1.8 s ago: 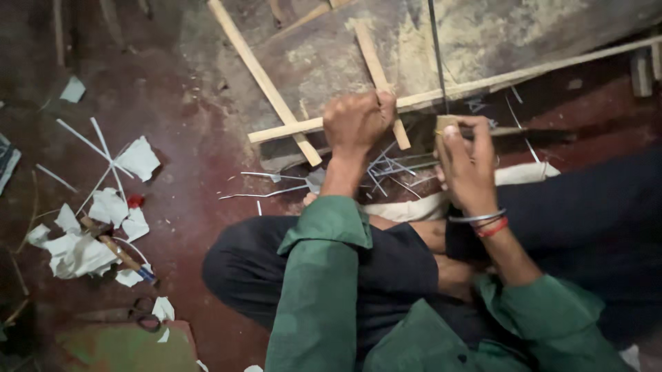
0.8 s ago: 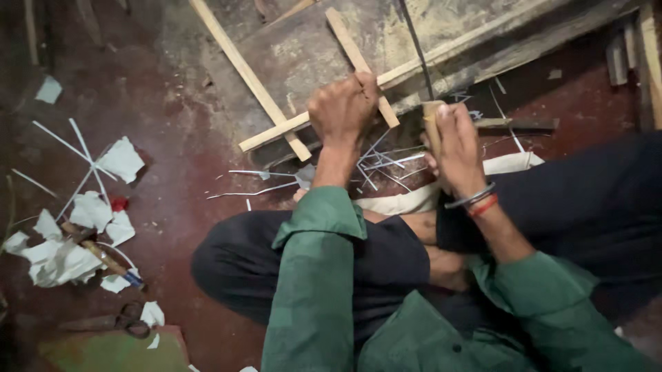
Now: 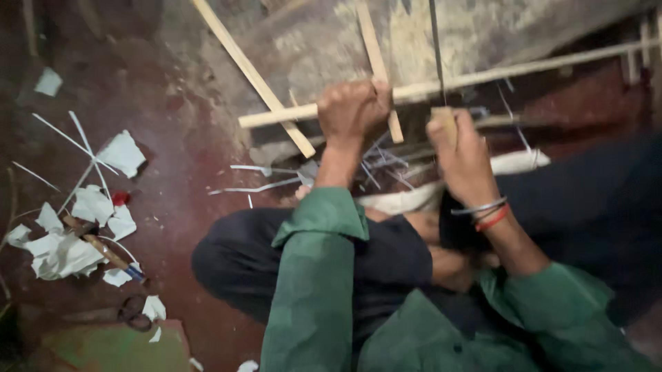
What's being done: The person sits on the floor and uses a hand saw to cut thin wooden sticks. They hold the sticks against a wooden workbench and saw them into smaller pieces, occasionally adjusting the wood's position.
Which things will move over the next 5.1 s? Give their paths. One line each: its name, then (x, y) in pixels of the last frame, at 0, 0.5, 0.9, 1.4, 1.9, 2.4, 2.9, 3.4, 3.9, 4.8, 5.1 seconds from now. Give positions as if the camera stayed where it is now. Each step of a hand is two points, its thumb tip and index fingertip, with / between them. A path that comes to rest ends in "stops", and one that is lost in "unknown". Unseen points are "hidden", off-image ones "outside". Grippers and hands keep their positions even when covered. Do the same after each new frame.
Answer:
hand saw with wooden handle: (442, 95) (451, 109) (441, 89) (429, 83) (440, 90) (432, 91) (442, 111) (436, 111) (439, 121) (443, 141) (444, 141)
long thin pale wooden stick: (450, 83) (439, 76) (425, 73) (410, 65) (434, 62) (434, 62) (447, 67) (430, 56) (443, 77) (446, 74) (451, 77)
left hand: (377, 82)/(365, 99) (374, 79)/(364, 101) (377, 83)/(371, 112) (369, 78)/(364, 101) (382, 80)/(373, 104) (387, 95)/(371, 108) (383, 83)/(375, 105) (366, 68)/(359, 92) (363, 82)/(355, 101) (363, 70)/(357, 90) (369, 61)/(357, 95)
right hand: (431, 125)/(440, 121) (445, 144)/(444, 140) (445, 145)/(446, 134) (436, 135)/(438, 123) (444, 142)/(442, 114) (438, 145)/(436, 126) (446, 159)/(444, 132) (441, 167)/(442, 147) (434, 146)/(435, 134) (438, 146)/(437, 135) (437, 145)/(436, 126)

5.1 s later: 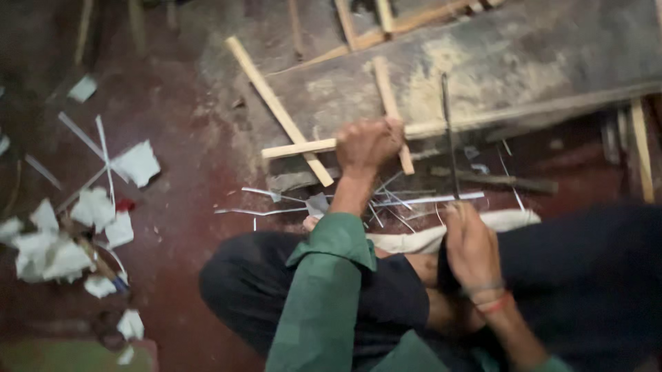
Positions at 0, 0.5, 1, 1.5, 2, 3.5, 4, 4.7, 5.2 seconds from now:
hand saw with wooden handle: (454, 176) (457, 131) (455, 145) (468, 176) (452, 133) (444, 143) (449, 168) (442, 103) (454, 124)
long thin pale wooden stick: (460, 122) (462, 125) (458, 116) (458, 110) (458, 120) (430, 98) (444, 120) (449, 107) (458, 122)
left hand: (388, 100)/(373, 128) (394, 122)/(383, 134) (387, 109)/(377, 132) (386, 104)/(376, 121) (391, 120)/(383, 133) (381, 108)/(374, 127) (376, 103)/(367, 124) (387, 114)/(377, 132) (393, 123)/(377, 138)
right hand: (448, 178)/(447, 162) (459, 166)/(459, 176) (450, 179)/(449, 181) (460, 194)/(456, 190) (455, 168)/(452, 178) (447, 194)/(447, 195) (440, 174)/(437, 176) (453, 194)/(450, 182) (453, 178)/(451, 181)

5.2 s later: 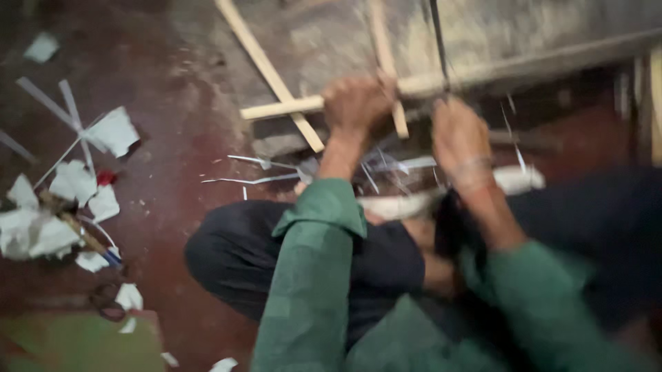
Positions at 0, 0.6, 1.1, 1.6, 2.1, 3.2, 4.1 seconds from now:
hand saw with wooden handle: (446, 81) (434, 93) (430, 79) (611, 112) (576, 46) (448, 190) (537, 31)
long thin pale wooden stick: (450, 79) (449, 79) (563, 61) (563, 61) (546, 87) (395, 203) (451, 23)
short sawn piece of pale wood: hidden hidden (330, 98) (336, 102) (185, 191) hidden hidden
medium pale wooden stick: (269, 72) (269, 72) (269, 72) (269, 72) (269, 72) (269, 72) (255, 71)
left hand: (382, 83)/(366, 102) (380, 79)/(368, 97) (373, 86)/(359, 104) (380, 76)/(367, 91) (202, 142)/(207, 160) (370, 173)/(396, 165) (310, 123)/(272, 112)
right hand: (445, 138)/(442, 142) (440, 138)/(438, 142) (433, 151)/(430, 157) (561, 145)/(557, 149) (547, 81)/(589, 64) (449, 241)/(429, 220) (479, 99)/(494, 81)

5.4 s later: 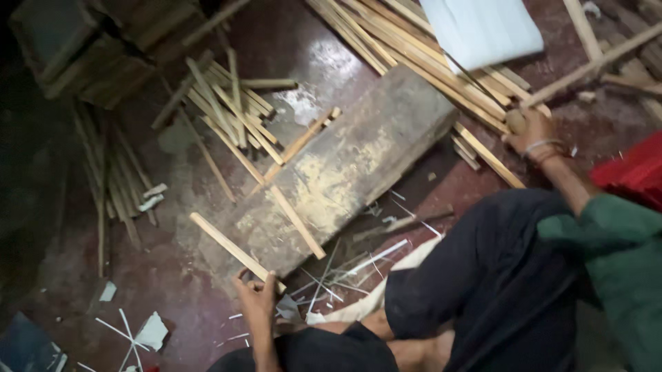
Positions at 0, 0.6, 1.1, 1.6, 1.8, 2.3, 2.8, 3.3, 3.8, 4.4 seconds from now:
hand saw with wooden handle: (494, 98) (520, 74) (528, 42) (579, 110) (614, 157) (386, 307) (384, 303) (382, 298) (379, 291) (374, 290)
medium pale wooden stick: (238, 252) (238, 253) (240, 250) (231, 268) (228, 269) (302, 274) (334, 271) (342, 256) (336, 256) (334, 253)
long orange-brown wooden stick: hidden (434, 63) (448, 32) (489, 9) outside (309, 215) (310, 216) (335, 204) (329, 212) (330, 216)
left hand: (272, 274)/(247, 269) (271, 273)/(249, 269) (273, 270)/(249, 266) (269, 287)/(243, 283) (267, 289)/(244, 286) (336, 314)/(325, 292) (360, 317)/(348, 295) (360, 301)/(353, 289) (353, 301)/(351, 290) (351, 300)/(347, 290)
right hand: (511, 134)/(525, 113) (506, 107)/(515, 111) (523, 79)/(538, 91) (529, 135)/(511, 147) (519, 183)/(496, 191) (376, 320)/(369, 324) (373, 322)/(364, 325) (371, 314)/(363, 323) (364, 315)/(366, 320) (355, 310)/(356, 312)

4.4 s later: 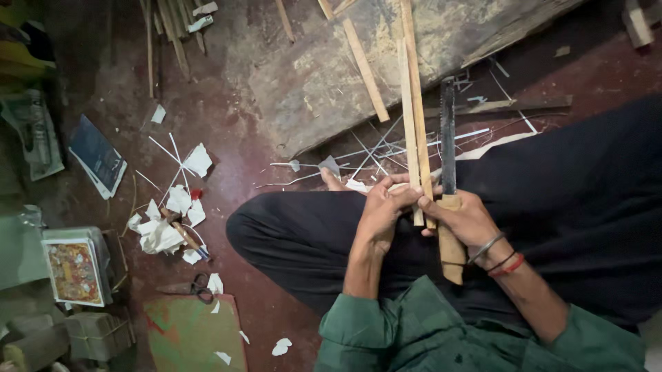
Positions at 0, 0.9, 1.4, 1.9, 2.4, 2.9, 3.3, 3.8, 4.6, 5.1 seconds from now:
hand saw with wooden handle: (449, 184) (443, 185) (441, 185) (441, 187) (440, 189) (439, 191) (437, 191) (488, 178) (462, 11) (407, 42)
medium pale wooden stick: (410, 132) (408, 138) (408, 136) (409, 133) (409, 134) (409, 132) (407, 132) (393, 136) (319, 96) (317, 96)
long orange-brown wooden stick: (416, 83) (412, 82) (410, 79) (414, 76) (412, 73) (410, 67) (411, 63) (419, 31) (419, 20) (410, 40)
left hand: (419, 189)/(415, 178) (421, 190)/(416, 180) (419, 184)/(414, 176) (421, 132)/(417, 126) (423, 123)/(426, 124) (430, 124)/(410, 120) (424, 127)/(406, 126) (405, 137)/(394, 127) (318, 115)/(317, 85) (321, 113)/(320, 90)
right hand: (421, 201)/(420, 203) (431, 203)/(422, 203) (424, 210)/(417, 209) (422, 204)/(412, 199) (423, 210)/(413, 206) (422, 211)/(414, 210) (425, 210)/(415, 210) (461, 193)/(453, 183) (440, 56)/(447, 41) (397, 63)/(382, 41)

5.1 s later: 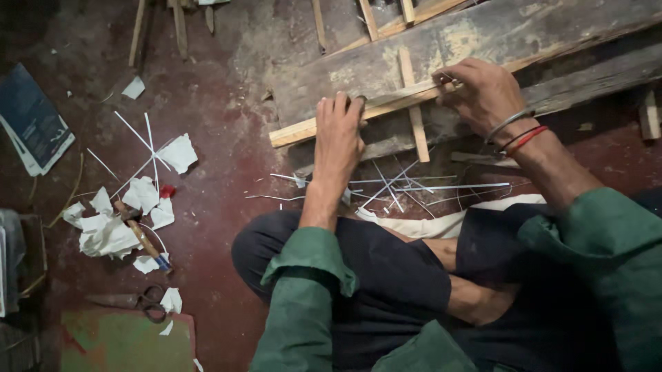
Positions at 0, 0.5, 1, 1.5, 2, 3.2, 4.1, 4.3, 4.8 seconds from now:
hand saw with wooden handle: (455, 81) (453, 73) (460, 79) (460, 77) (513, 122) (472, 107) (511, 143) (488, 108) (475, 93)
medium pale wooden stick: (354, 107) (377, 102) stops
long orange-brown wooden stick: (465, 81) (453, 91) (471, 92) (466, 90) (495, 81) (488, 83) (484, 82) stops
left hand: (352, 126)/(360, 102) (366, 126)/(375, 98) (399, 116)/(382, 96) (398, 117)/(383, 98) stops
right hand: (438, 96)/(432, 73) (465, 97)/(463, 82) (465, 98)/(466, 74) (464, 105)/(463, 81) (496, 130)/(511, 98) (475, 116)/(476, 111) (489, 169)/(497, 144) (486, 131)/(493, 121) (475, 111)/(488, 106)

